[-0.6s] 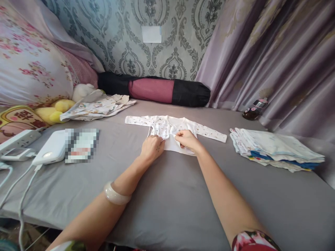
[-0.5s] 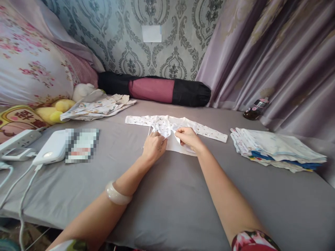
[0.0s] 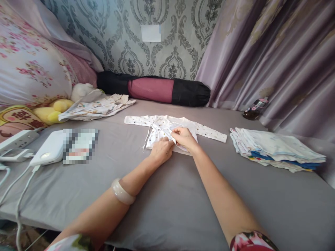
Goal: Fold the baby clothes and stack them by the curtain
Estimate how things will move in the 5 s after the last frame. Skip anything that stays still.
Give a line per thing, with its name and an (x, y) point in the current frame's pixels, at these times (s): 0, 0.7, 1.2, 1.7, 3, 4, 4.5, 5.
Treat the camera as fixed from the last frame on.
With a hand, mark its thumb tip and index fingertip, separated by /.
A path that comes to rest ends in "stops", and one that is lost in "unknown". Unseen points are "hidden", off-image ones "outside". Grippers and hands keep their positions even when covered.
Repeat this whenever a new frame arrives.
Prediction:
left hand: (172, 144)/(172, 146) (155, 137)/(152, 134) (154, 140)/(150, 134) (151, 143)/(154, 139) (148, 139)/(153, 135) (161, 141)/(161, 134) (161, 143)/(163, 136) (160, 142)/(164, 138)
right hand: (172, 135)/(171, 135) (166, 143)/(166, 147) (197, 157)/(195, 145) (198, 154)/(194, 151) (171, 126)/(171, 124) (159, 122)/(160, 118) (163, 117)/(162, 115) (165, 137)/(167, 134)

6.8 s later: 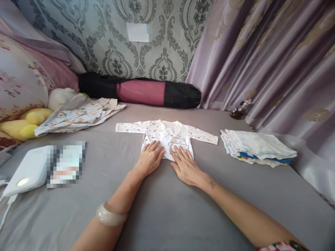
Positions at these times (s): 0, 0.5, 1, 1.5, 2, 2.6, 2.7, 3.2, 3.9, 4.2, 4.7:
left hand: (163, 152)/(164, 149) (166, 154)/(166, 145) (166, 154)/(165, 145) (166, 154)/(158, 142) (166, 154)/(158, 143) (166, 154)/(166, 146) stops
right hand: (172, 163)/(170, 151) (176, 135)/(175, 131) (172, 126)/(175, 122) (151, 132)/(150, 128) (155, 125)/(157, 120) (173, 142)/(175, 134) (172, 147)/(173, 138) (171, 157)/(166, 148) (185, 150)/(185, 142) (200, 137)/(196, 140) (210, 138)/(214, 137)

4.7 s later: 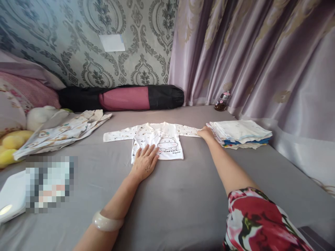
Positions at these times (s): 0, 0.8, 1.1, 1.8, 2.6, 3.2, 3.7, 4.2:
left hand: (157, 156)/(158, 148) (160, 144)/(160, 147) (172, 133)/(173, 130) (180, 134)/(177, 125) (148, 134)/(149, 125) (149, 136)/(152, 124) (150, 135)/(155, 130) (150, 135)/(154, 130)
right hand: (197, 133)/(201, 130) (194, 115)/(191, 116) (196, 114)/(194, 114) (190, 110)/(187, 112) (158, 127)/(157, 124) (152, 130)/(149, 126) (157, 133)/(156, 129) (165, 130)/(169, 125)

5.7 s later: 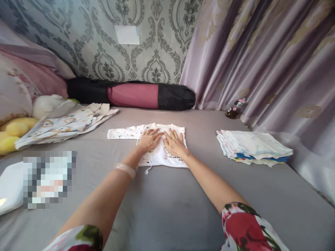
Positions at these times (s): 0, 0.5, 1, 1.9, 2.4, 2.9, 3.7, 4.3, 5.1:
left hand: (161, 137)/(163, 133) (162, 139)/(163, 134) (164, 143)/(163, 134) (119, 131)/(112, 131) (116, 129)/(112, 127) unknown
right hand: (164, 140)/(164, 132) (166, 153)/(165, 144) (174, 150)/(177, 142) (143, 132)/(145, 125) (144, 134)/(146, 125) (140, 134)/(144, 126) (170, 124)/(162, 126) (168, 132)/(165, 130) (171, 130)/(169, 126)

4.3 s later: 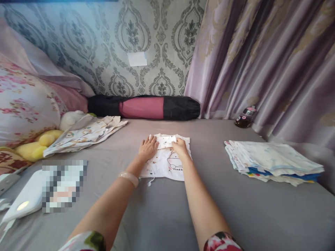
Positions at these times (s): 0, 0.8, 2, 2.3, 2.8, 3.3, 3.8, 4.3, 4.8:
left hand: (157, 143)/(156, 138) (162, 141)/(161, 136) (166, 145)/(165, 139) (164, 142)/(162, 136) (165, 143)/(163, 136) (165, 142)/(162, 136) (162, 165)/(163, 155) (150, 165)/(148, 155) (145, 169)/(140, 161)
right hand: (172, 143)/(170, 140) (175, 141)/(174, 136) (172, 147)/(168, 142) (172, 140)/(169, 142) (172, 143)/(173, 136) (171, 143)/(172, 137) (163, 166)/(163, 155) (172, 196)/(165, 181) (196, 173)/(193, 165)

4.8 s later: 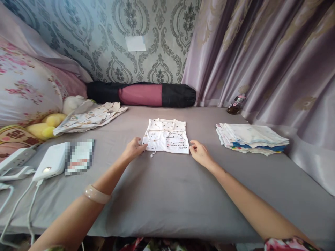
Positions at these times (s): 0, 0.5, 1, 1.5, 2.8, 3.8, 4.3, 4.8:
white patterned baby shirt: (166, 137) (166, 135) (166, 130) (168, 126) stops
left hand: (148, 144)/(142, 140) (147, 149)/(149, 142) (149, 134)/(148, 135) (151, 121)/(151, 121) (151, 120)/(150, 121) (148, 129)/(147, 130) (147, 128)/(147, 132) (150, 123)/(149, 122)
right hand: (191, 147)/(189, 142) (189, 154)/(183, 148) (186, 138)/(183, 137) (185, 124)/(183, 122) (184, 121)/(184, 122) (184, 131)/(185, 133) (185, 131)/(186, 136) (185, 123)/(183, 123)

